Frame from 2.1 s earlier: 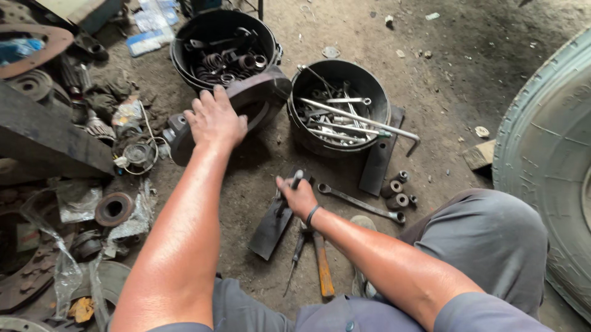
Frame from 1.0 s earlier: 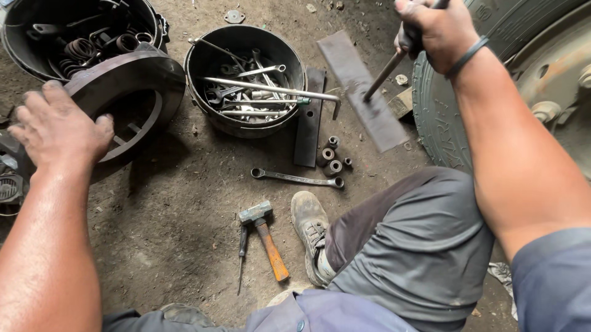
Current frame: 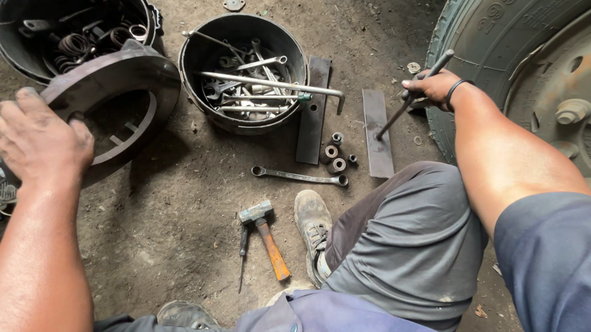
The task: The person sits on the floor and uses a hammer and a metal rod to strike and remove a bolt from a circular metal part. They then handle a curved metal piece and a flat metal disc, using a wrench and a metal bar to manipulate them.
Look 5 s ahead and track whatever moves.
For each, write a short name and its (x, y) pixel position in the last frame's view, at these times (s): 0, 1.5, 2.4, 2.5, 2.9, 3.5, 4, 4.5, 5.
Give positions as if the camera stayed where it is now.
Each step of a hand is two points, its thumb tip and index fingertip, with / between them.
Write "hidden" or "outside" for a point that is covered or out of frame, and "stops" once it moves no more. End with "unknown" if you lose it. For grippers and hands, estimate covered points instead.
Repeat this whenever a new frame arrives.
dark metal ring plate with lugs: (100, 115) (78, 159) (80, 222) (81, 223) (88, 228) (92, 217) (101, 199) (95, 188) (126, 181)
flat steel bar with long rod handle: (379, 135) (339, 142) stops
left hand: (69, 124)/(20, 98) (75, 193)/(48, 198) (10, 221)/outside (11, 215)/outside (45, 215)/(31, 214) (52, 192)/(54, 202) (71, 166)/(63, 198) (80, 152)/(25, 153) (141, 155)/(102, 146)
right hand: (403, 84)/(406, 90) (106, 128)/(133, 107) (102, 207)/(103, 183) (101, 207)/(93, 187) (116, 190)/(99, 180) (121, 158)/(106, 148) (129, 137)/(111, 127) (148, 147)/(146, 132) (195, 181)/(190, 158)

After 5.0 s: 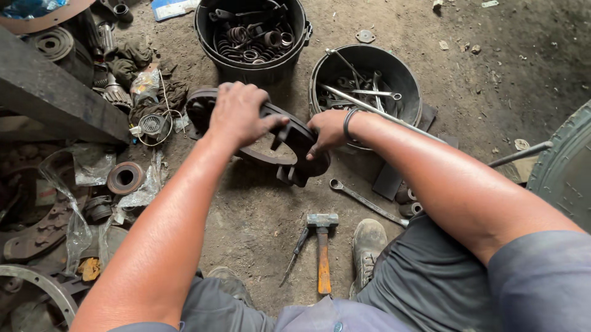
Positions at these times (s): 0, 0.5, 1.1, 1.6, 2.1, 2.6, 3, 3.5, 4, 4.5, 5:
dark metal ring plate with lugs: (263, 138) (276, 150) (270, 154) (266, 146) (268, 148) (237, 157) (238, 165) (240, 165) (240, 164) (235, 161) (235, 158)
left hand: (288, 122)/(262, 106) (289, 134)/(298, 97) (277, 135)/(253, 123) (284, 122)/(255, 133) (278, 128)/(250, 134) (199, 139)/(188, 140) (208, 156)/(197, 156) (216, 156)/(208, 146) (213, 150)/(195, 149) (229, 137)/(211, 139) (231, 132)/(209, 139)
right hand: (311, 160)/(310, 140) (300, 157)/(311, 142) (298, 156)/(298, 147) (305, 114)/(303, 106) (298, 115)/(297, 101) (274, 117)/(264, 102) (274, 119)/(265, 110) (270, 122)/(278, 108) (262, 124)/(266, 113) (255, 119)/(270, 114) (256, 116)/(275, 117)

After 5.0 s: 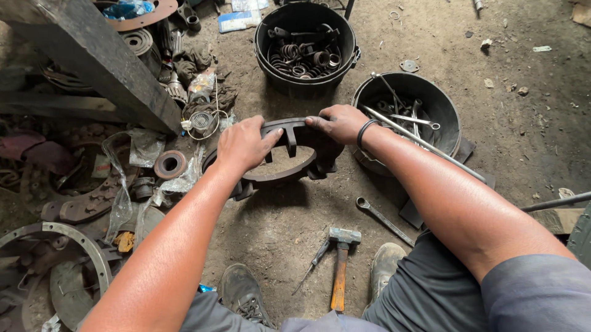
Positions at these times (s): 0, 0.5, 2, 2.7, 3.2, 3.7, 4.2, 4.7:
dark metal ring plate with lugs: (279, 157) (277, 157) (285, 156) (266, 138) (283, 144) (292, 152) (290, 154) (290, 161)
left hand: (281, 132)/(259, 135) (278, 131)/(257, 133) (293, 124)/(262, 127) (273, 93)/(273, 100) (291, 126)/(268, 98) (302, 134)/(280, 109) (307, 137)/(284, 108) (310, 142)/(278, 119)
right hand: (305, 121)/(321, 126) (303, 120)/(320, 128) (371, 119)/(390, 112) (497, 164)/(508, 153) unknown

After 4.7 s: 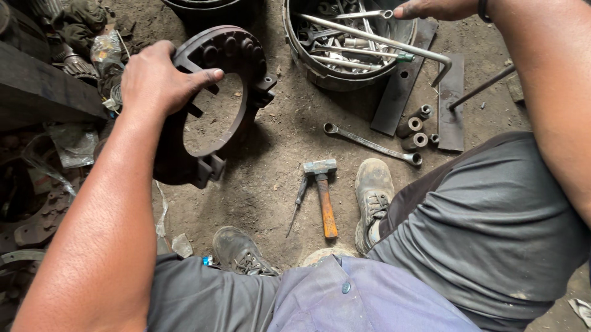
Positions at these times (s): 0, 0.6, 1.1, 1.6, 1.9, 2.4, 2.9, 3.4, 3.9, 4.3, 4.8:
dark metal ring plate with lugs: (211, 109) (209, 113) (211, 115) (210, 120) (211, 116) (202, 120) (203, 120) (202, 117) stops
left hand: (221, 78)/(176, 63) (175, 57)/(182, 64) (194, 60)/(196, 62) (193, 60)/(190, 64) (195, 64)/(190, 69) (192, 67)/(188, 69) (192, 65)/(189, 69) (180, 62)/(178, 66) (176, 62)/(172, 67) (176, 61)/(172, 66) (168, 58)/(165, 64)
right hand: (399, 15)/(418, 8) (377, 21)/(395, 13) (306, 80)/(317, 57) (225, 96)/(236, 89) (224, 90)/(236, 90) (207, 89)/(225, 88) (209, 89)/(225, 88) (211, 107)/(212, 110) (198, 114)/(189, 105) (199, 114)/(194, 106) (204, 124)/(199, 109)

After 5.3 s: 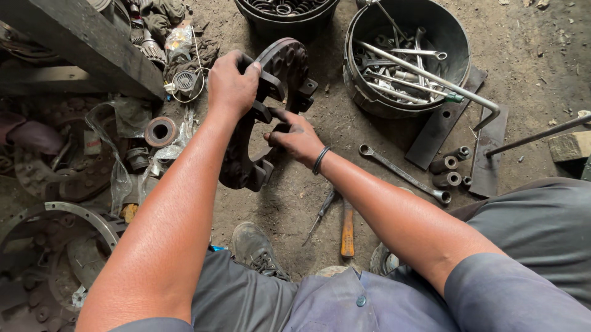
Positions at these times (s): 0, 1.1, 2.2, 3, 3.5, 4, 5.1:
dark metal ring plate with lugs: (265, 115) (264, 118) (256, 139) (251, 117) hidden hidden (267, 116)
clear plastic strip: (116, 164) (116, 164) (116, 164) (116, 164) (116, 164) (98, 154) (65, 182)
left hand: (257, 62)/(251, 67) (268, 65)/(248, 69) (279, 90)/(267, 93) (105, 178)/(85, 176) (131, 186)/(100, 168) (117, 176)/(86, 166) (48, 145)/(35, 143)
right hand: (266, 135)/(269, 112) (272, 134)/(271, 119) (249, 113)/(258, 76) (271, 102)/(278, 96) unknown

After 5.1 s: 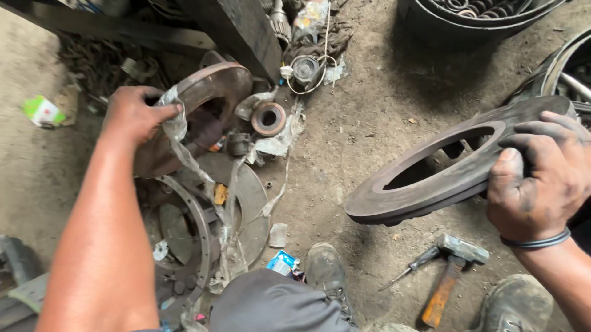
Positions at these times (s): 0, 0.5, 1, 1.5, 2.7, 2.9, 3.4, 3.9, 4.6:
dark metal ring plate with lugs: (448, 164) (455, 166) (461, 167) (464, 167) (458, 166) (458, 166) (454, 181) (460, 198) (470, 204)
rusty metal ring plate: (192, 120) (187, 108) (192, 104) (186, 111) (190, 116) (187, 109) (162, 94) (166, 298) (166, 298)
clear plastic strip: (182, 148) (179, 135) (182, 125) (188, 123) (207, 119) (205, 117) (179, 101) (172, 127) (151, 208)
left hand: (176, 110)/(164, 100) (134, 85)/(128, 78) (131, 88)/(128, 77) (141, 81)/(128, 84) (176, 93)/(150, 100) (168, 89)/(139, 84) (127, 109)/(83, 104) (217, 180)/(197, 142) (398, 227)/(383, 198)
right hand: (516, 162)/(514, 156) (530, 165)/(522, 157) (543, 162)/(535, 157) (550, 169)/(538, 158) (550, 165)/(546, 155) (552, 163)/(546, 152) (537, 163)/(537, 155) (534, 156)/(539, 154) (557, 161)/(566, 159)

